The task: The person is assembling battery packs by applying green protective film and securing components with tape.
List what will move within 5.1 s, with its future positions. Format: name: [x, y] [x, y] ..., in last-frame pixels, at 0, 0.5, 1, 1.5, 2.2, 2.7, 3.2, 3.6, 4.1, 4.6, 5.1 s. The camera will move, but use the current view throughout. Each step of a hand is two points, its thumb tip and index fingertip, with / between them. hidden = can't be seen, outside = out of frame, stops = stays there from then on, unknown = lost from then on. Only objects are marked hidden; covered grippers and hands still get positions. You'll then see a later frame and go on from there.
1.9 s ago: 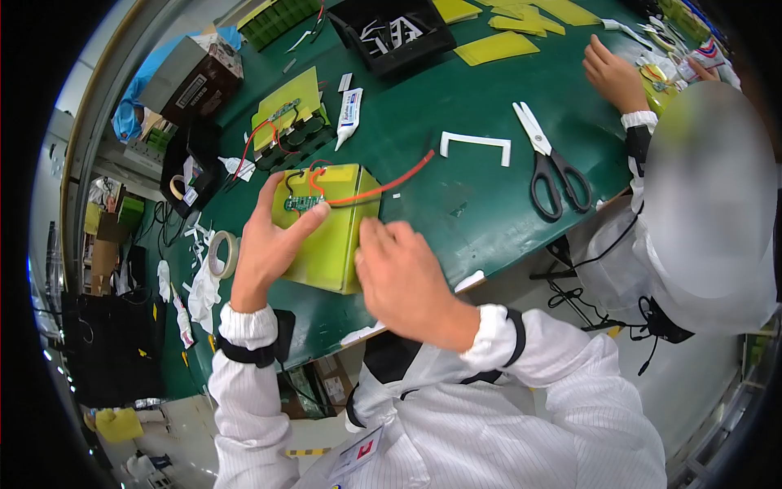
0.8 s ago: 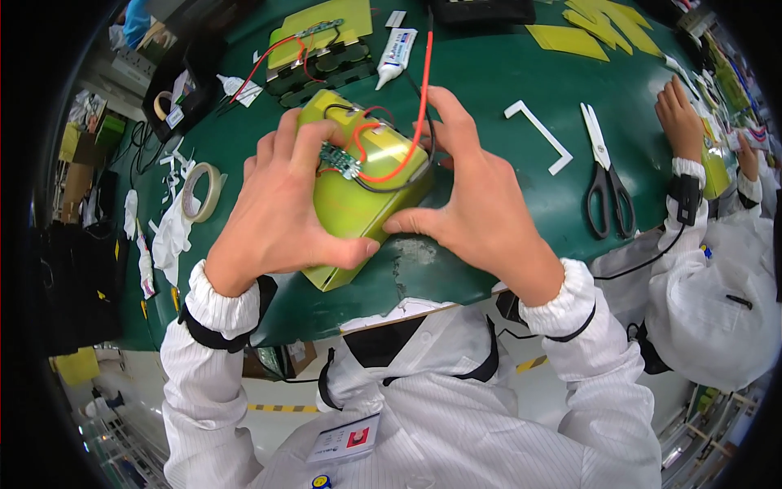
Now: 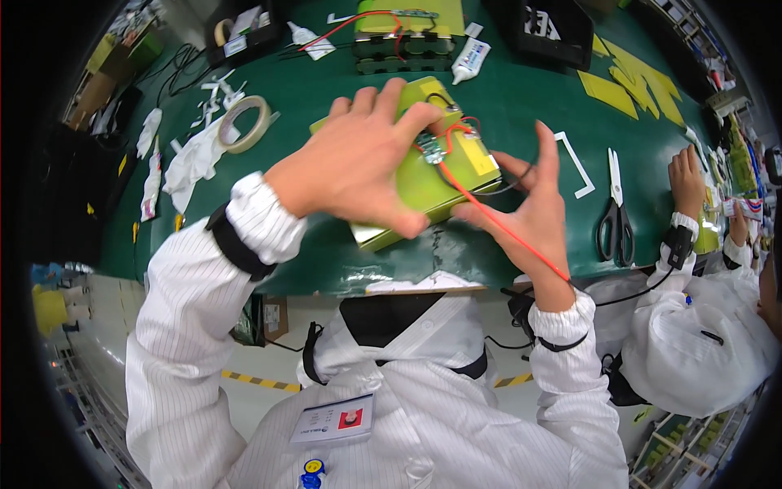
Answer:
battery pack wrapped in yellow-green sheets with circuit board and wires: [409, 165] [431, 161] [420, 162] [413, 161] [397, 161] [399, 166] [398, 166] [396, 166] [401, 163] [404, 164] [409, 165]
left hand: [408, 216]/[430, 119] [444, 214]/[459, 111] [431, 211]/[443, 115] [434, 218]/[439, 113] [401, 255]/[374, 203] [396, 254]/[384, 208] [394, 264]/[391, 210] [398, 254]/[397, 208] [396, 256]/[399, 210] [394, 261]/[401, 212] [326, 161]/[297, 125]
right hand: [455, 210]/[537, 128] [409, 381]/[401, 368] [415, 237]/[493, 161] [449, 219]/[456, 177] [455, 225]/[457, 179] [456, 231]/[445, 183] [459, 227]/[443, 184] [462, 220]/[451, 177] [460, 223]/[445, 185] [455, 229]/[443, 191] [455, 229]/[442, 194]

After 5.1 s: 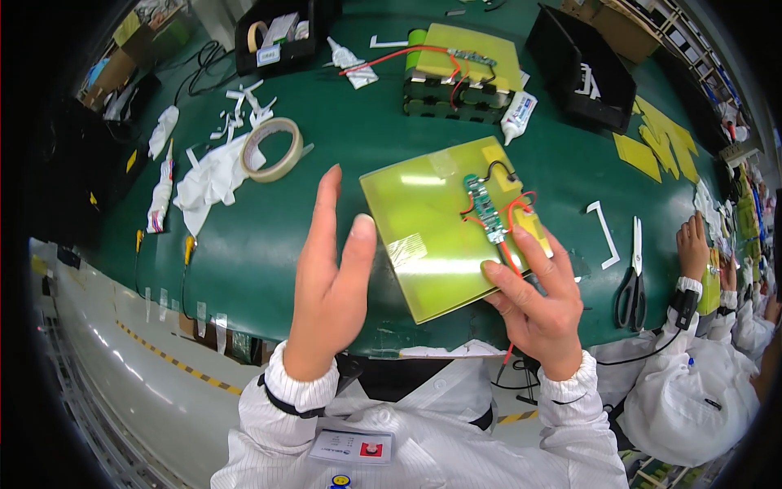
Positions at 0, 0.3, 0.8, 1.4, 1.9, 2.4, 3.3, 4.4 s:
battery pack wrapped in yellow-green sheets with circuit board and wires: [450, 227] [441, 228] [439, 227] [447, 216] [445, 215] [451, 215] [462, 227] [442, 204]
left hand: [374, 226]/[335, 170] [373, 199]/[366, 182] [375, 189]/[364, 180] [438, 309]/[458, 264] [446, 294]/[464, 257] [454, 288]/[463, 254] [446, 274]/[461, 251] [503, 278]/[505, 237]
right hand: [487, 295]/[485, 266] [485, 295]/[472, 276] [481, 299]/[470, 275] [473, 288]/[476, 261] [484, 286]/[493, 258] [518, 273]/[530, 247] [508, 263]/[516, 242] [406, 405]/[371, 373]

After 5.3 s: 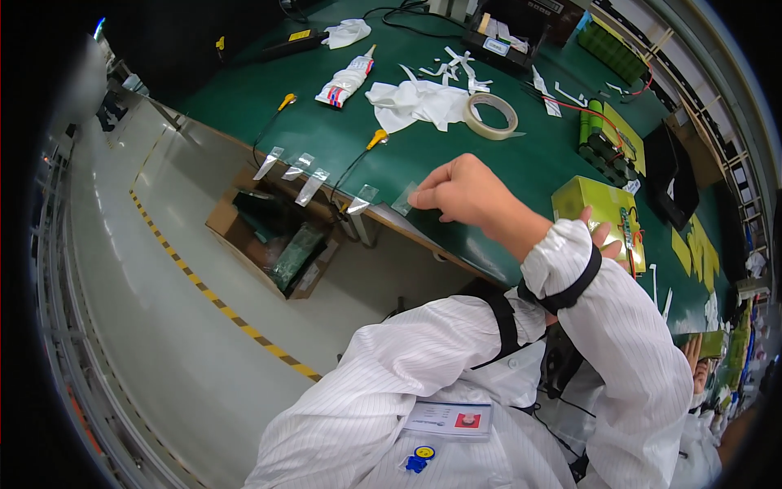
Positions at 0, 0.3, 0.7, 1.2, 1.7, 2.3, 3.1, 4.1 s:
battery pack wrapped in yellow-green sheets with circuit board and wires: [599, 220] [603, 222] [615, 216] [606, 230] [610, 232] [607, 231] [602, 230] [607, 234]
strip of clear fiber tape: [404, 199] [415, 188] [454, 144] [638, 286] [629, 274] [624, 276] [608, 279] [586, 288]
left hand: [602, 294]/[621, 265] [592, 293]/[606, 265] [642, 265]/[648, 238] [591, 277]/[617, 239] [585, 275]/[618, 241] [585, 276]/[613, 246] [576, 275]/[607, 258] [564, 279]/[594, 262]
right hand: [416, 201]/[420, 203] [424, 188]/[426, 189] [482, 140]/[492, 144] [637, 287]/[648, 307] [628, 278]/[640, 305] [625, 282]/[638, 308] [611, 302]/[629, 319] [617, 288]/[630, 268]

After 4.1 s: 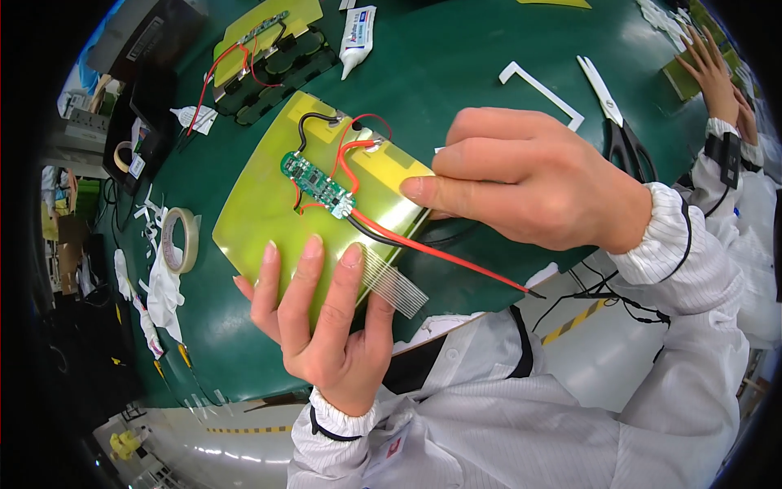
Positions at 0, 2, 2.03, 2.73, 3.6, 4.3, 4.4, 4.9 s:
strip of clear fiber tape: [393, 285] [374, 251] [374, 250] [371, 242] [358, 242] stops
left hand: [371, 287]/[359, 252] [362, 276]/[337, 236] [361, 276]/[337, 235] [362, 275]/[333, 235] [346, 328]/[213, 225] [375, 299]/[220, 200] [375, 299]/[214, 204] [386, 308]/[219, 204]
right hand: [453, 209]/[420, 184] [403, 262]/[406, 252] [403, 262]/[406, 252] [406, 260]/[402, 244] [422, 285]/[442, 272] [357, 306]/[348, 147] [357, 319]/[339, 151] [361, 305]/[358, 148]

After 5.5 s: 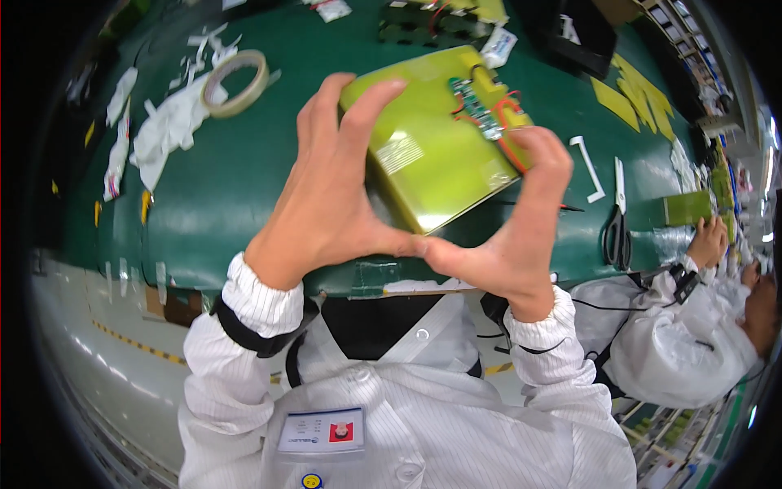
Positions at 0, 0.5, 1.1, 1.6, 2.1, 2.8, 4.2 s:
battery pack wrapped in yellow-green sheets with circuit board and wires: [437, 137] [470, 148] [441, 148] [436, 223] [405, 194] [479, 169] [398, 139]
left hand: [422, 239]/[400, 83] [438, 205]/[487, 44] [447, 176]/[480, 101] [428, 239]/[478, 159] [392, 194]/[435, 93] [425, 269]/[487, 148] [400, 231]/[350, 152]
right hand: [426, 233]/[514, 129] [491, 229]/[498, 215] [490, 208]/[491, 190] [376, 332]/[385, 282] [402, 271]/[408, 221] [420, 289]/[498, 217] [456, 170]/[432, 121]

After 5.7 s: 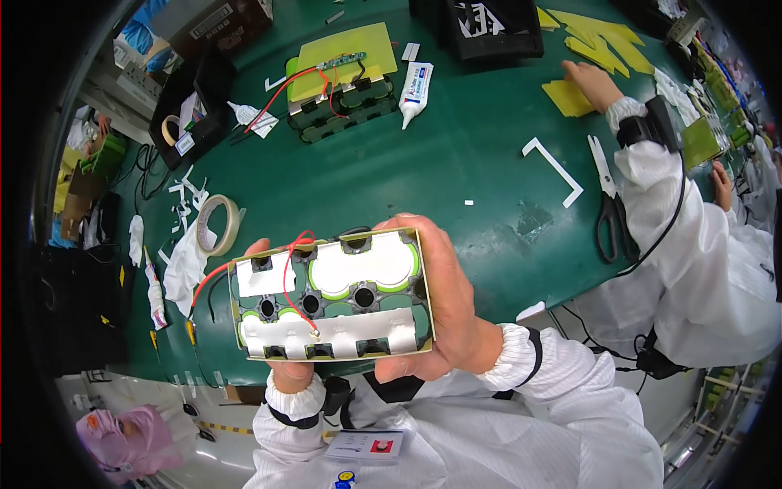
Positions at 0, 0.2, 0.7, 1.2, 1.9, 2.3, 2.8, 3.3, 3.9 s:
battery pack wrapped in yellow-green sheets with circuit board and wires: [332, 296] [329, 296] [342, 277] [378, 246] [358, 275] [354, 284] [350, 285] [362, 269] [352, 278]
right hand: [360, 385]/[404, 216] [373, 394]/[404, 213] [427, 342]/[454, 186] [452, 317]/[461, 171] [455, 304]/[437, 194] [442, 311]/[443, 171] [468, 302]/[462, 210] [482, 277]/[463, 197] [401, 294]/[424, 188]

